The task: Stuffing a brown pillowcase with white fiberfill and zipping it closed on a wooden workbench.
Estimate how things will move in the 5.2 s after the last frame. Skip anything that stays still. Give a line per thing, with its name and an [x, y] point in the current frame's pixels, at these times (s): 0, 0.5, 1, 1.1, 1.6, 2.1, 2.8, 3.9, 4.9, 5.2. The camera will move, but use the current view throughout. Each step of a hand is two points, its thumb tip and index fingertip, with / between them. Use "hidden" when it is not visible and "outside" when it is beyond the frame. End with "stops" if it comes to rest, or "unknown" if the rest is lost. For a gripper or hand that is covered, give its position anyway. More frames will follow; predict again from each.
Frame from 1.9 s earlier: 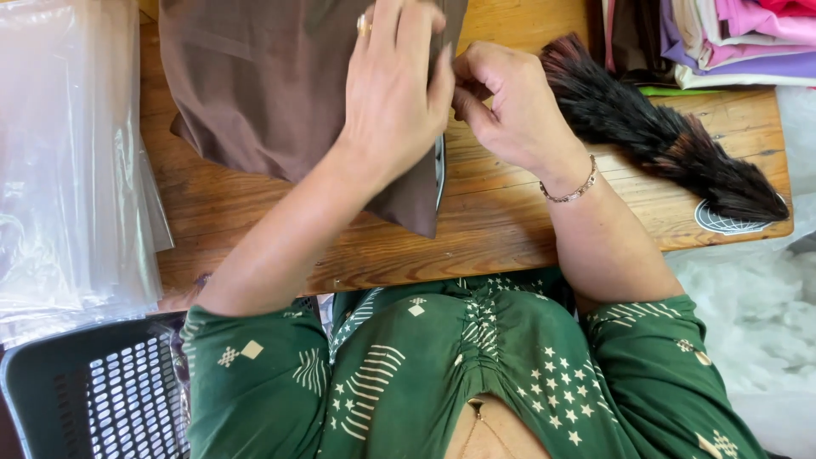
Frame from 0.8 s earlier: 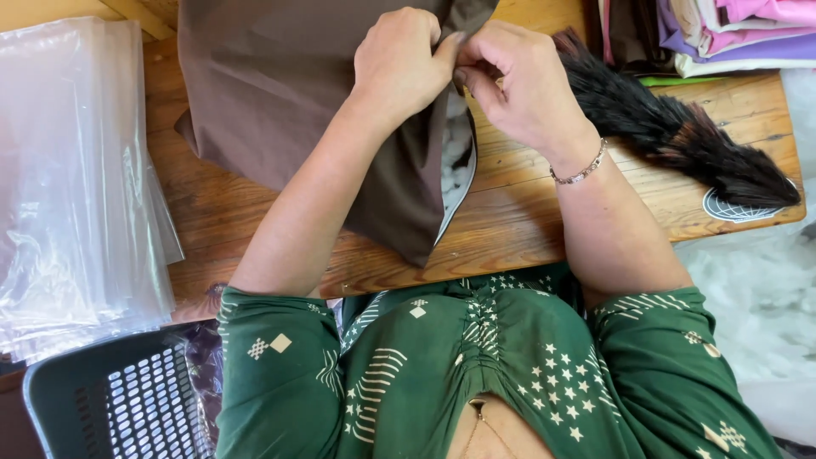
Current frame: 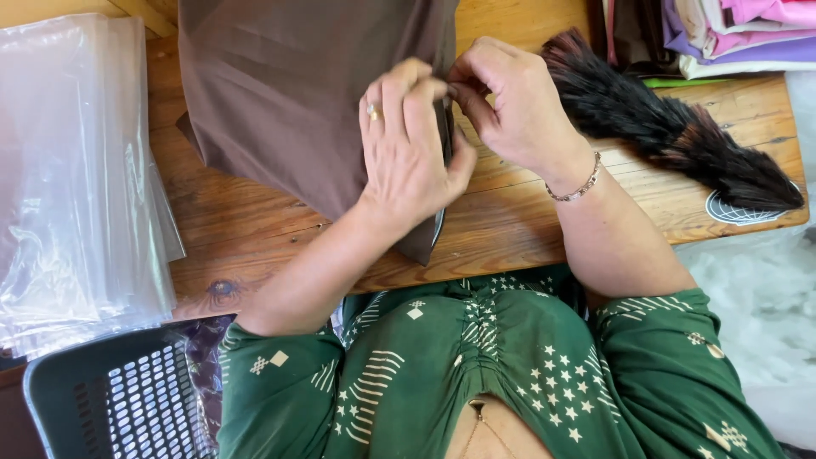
brown zippered pillowcase: [316, 89] [340, 89] [342, 99] [341, 94] [303, 86] [307, 84] [296, 84] [281, 91] [310, 88] [305, 90]
left hand: [456, 128]/[439, 85] [449, 168]/[423, 173] [481, 162]/[486, 166] [462, 163]/[467, 159] [461, 118]/[410, 111] [479, 173]/[471, 153] [449, 14]/[442, 28] [440, 13]/[433, 27] [443, 121]/[441, 123] [459, 106]/[440, 95]
right hand: [454, 81]/[460, 89] outside/[533, 34] [528, 9]/[520, 12] [522, 15]/[514, 8] [493, 48]/[495, 62] [487, 54]/[494, 61] [477, 55]/[481, 66] [460, 63]/[459, 76] [506, 20]/[508, 33] [494, 36]/[500, 47]

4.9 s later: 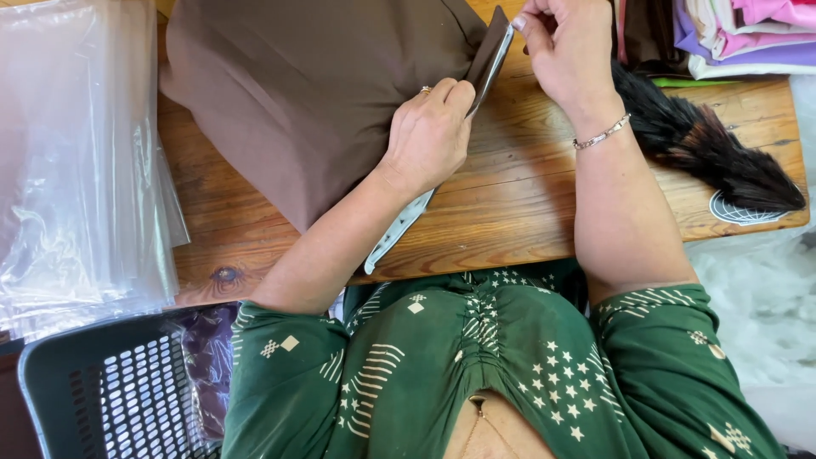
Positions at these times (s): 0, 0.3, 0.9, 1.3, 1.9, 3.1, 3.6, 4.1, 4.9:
brown zippered pillowcase: [325, 77] [321, 78] [315, 84] [311, 83] [313, 83] [354, 84] [407, 91] [462, 52] [436, 43]
left hand: [456, 113]/[454, 114] [473, 97]/[455, 86] [448, 69]/[441, 82] [449, 79]/[457, 82] [445, 89]/[459, 87] [495, 190]/[510, 182] [494, 225]/[499, 221] [411, 76]/[415, 76] [474, 146]/[457, 131]
right hand: [521, 15]/[523, 28] [509, 30]/[514, 41] [517, 29]/[521, 21] [458, 79]/[470, 71] [503, 35]/[497, 43] [507, 11]/outside [506, 32]/[508, 2] [541, 18]/[588, 15] [495, 82]/[496, 76]

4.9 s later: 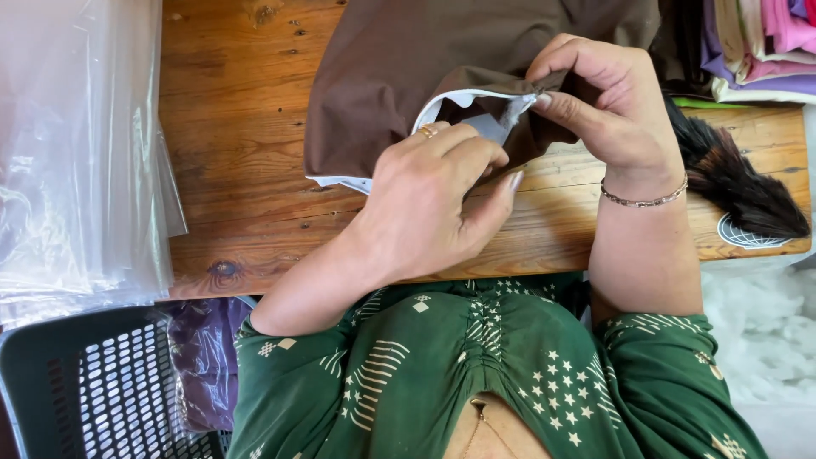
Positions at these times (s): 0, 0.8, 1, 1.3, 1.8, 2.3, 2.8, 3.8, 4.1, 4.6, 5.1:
brown zippered pillowcase: [478, 51] [474, 39] [476, 42] [474, 45] [465, 49] [457, 54] [456, 59] [456, 56] [454, 57] [464, 48] [465, 50]
left hand: [513, 164]/[493, 145] [498, 89]/[478, 88] [507, 104]/[506, 87] [522, 123]/[518, 100] [504, 118]/[495, 125] [510, 131]/[486, 150] [506, 144]/[470, 160] [498, 123]/[477, 142] [494, 112]/[478, 133] [505, 100]/[487, 124] [503, 118]/[486, 137]
right hand: [532, 95]/[532, 88] [483, 119]/[523, 103] [517, 96]/[526, 108] [535, 103]/[540, 122] [542, 108]/[552, 133] [537, 120]/[548, 146] [538, 117]/[550, 145] [526, 110]/[539, 134] [529, 98]/[535, 120] [518, 91]/[531, 86] [521, 88]/[533, 87]

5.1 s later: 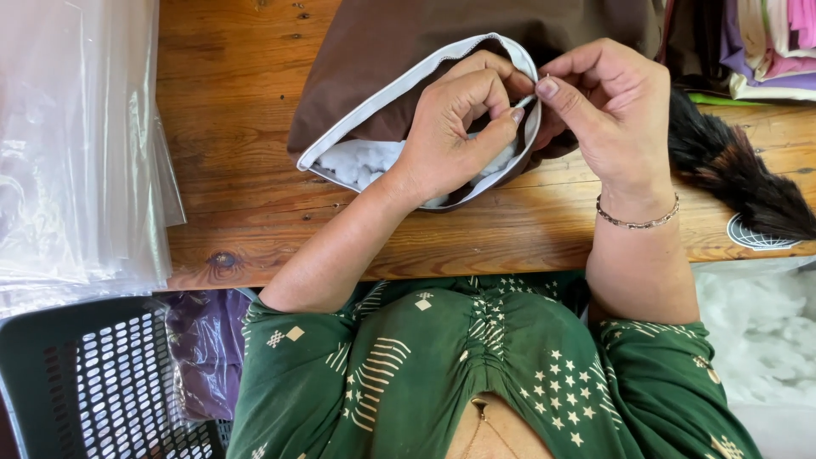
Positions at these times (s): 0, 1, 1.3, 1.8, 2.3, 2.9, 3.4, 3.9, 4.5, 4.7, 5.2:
left hand: [516, 111]/[498, 132] [537, 114]/[505, 136] [530, 111]/[501, 141] [510, 93]/[498, 124] [500, 93]/[481, 120] [504, 81]/[489, 119] [500, 97]/[467, 124] [487, 112]/[500, 89] [462, 119]/[475, 126] [506, 147]/[491, 124] [548, 148]/[528, 110]
right hand: [535, 81]/[548, 80] [542, 64]/[555, 79] [560, 73]/[562, 89] [540, 99]/[548, 108] [577, 76]/[582, 88] [512, 131]/[530, 127] [566, 114]/[578, 119] [571, 98]/[591, 101] [554, 111]/[574, 111] [552, 110]/[576, 113] [526, 134]/[559, 133]

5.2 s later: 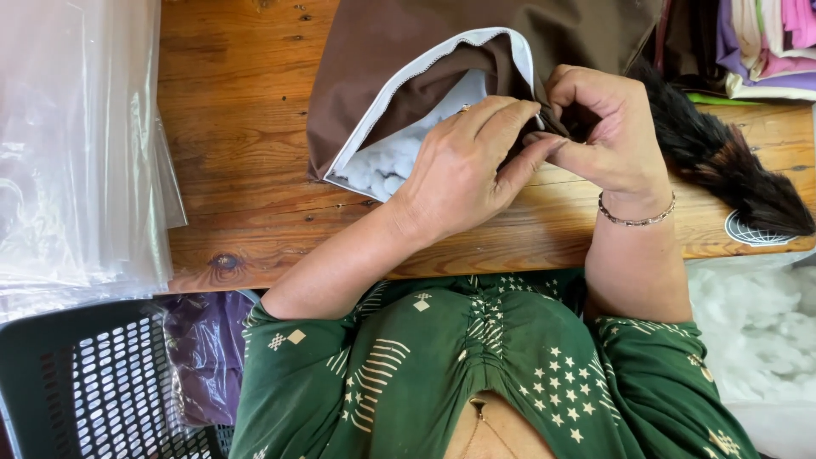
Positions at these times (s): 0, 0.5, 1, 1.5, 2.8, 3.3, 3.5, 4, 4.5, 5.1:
brown zippered pillowcase: [478, 45] [476, 46] [474, 47] [475, 49] [482, 50] [505, 47] [507, 43] [509, 13] outside outside
left hand: [552, 145]/[531, 108] [539, 147]/[536, 112] [534, 123]/[529, 122] [533, 109]/[526, 105] [535, 134]/[517, 145] [511, 140]/[497, 151] [512, 136]/[496, 152] [520, 115]/[507, 131] [507, 108]/[499, 120] [503, 110]/[503, 121]
right hand: [529, 132]/[561, 130] [548, 147]/[558, 131] [554, 154]/[546, 130] [548, 131]/[559, 126] [560, 131]/[579, 145] [744, 69]/[752, 90] [712, 57]/[718, 75] [558, 110]/[549, 100] [544, 107]/[555, 64] [551, 83]/[560, 86]

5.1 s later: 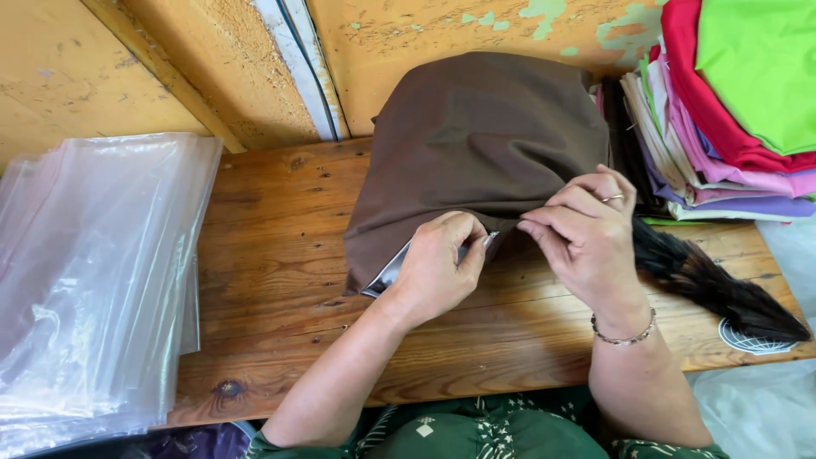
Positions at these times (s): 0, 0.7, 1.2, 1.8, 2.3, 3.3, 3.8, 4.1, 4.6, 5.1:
brown zippered pillowcase: [482, 156] [487, 158] [492, 161] [432, 213] [387, 265] [375, 266] stops
left hand: [484, 240]/[485, 248] [477, 249]/[485, 244] [506, 285]/[531, 263] [359, 214]/[338, 205] [427, 370]/[411, 325] [485, 222]/[461, 169] [448, 189]/[439, 198] [426, 167]/[430, 188] [418, 165]/[425, 181] [435, 170]/[433, 194]
right hand: [518, 219]/[526, 221] [519, 238]/[519, 217] [565, 192]/[569, 184] [562, 188]/[566, 187] [515, 213]/[508, 192] [480, 298]/[484, 292] [493, 306]/[484, 287] [495, 239]/[498, 217] [482, 233]/[485, 218] [458, 204]/[456, 199]

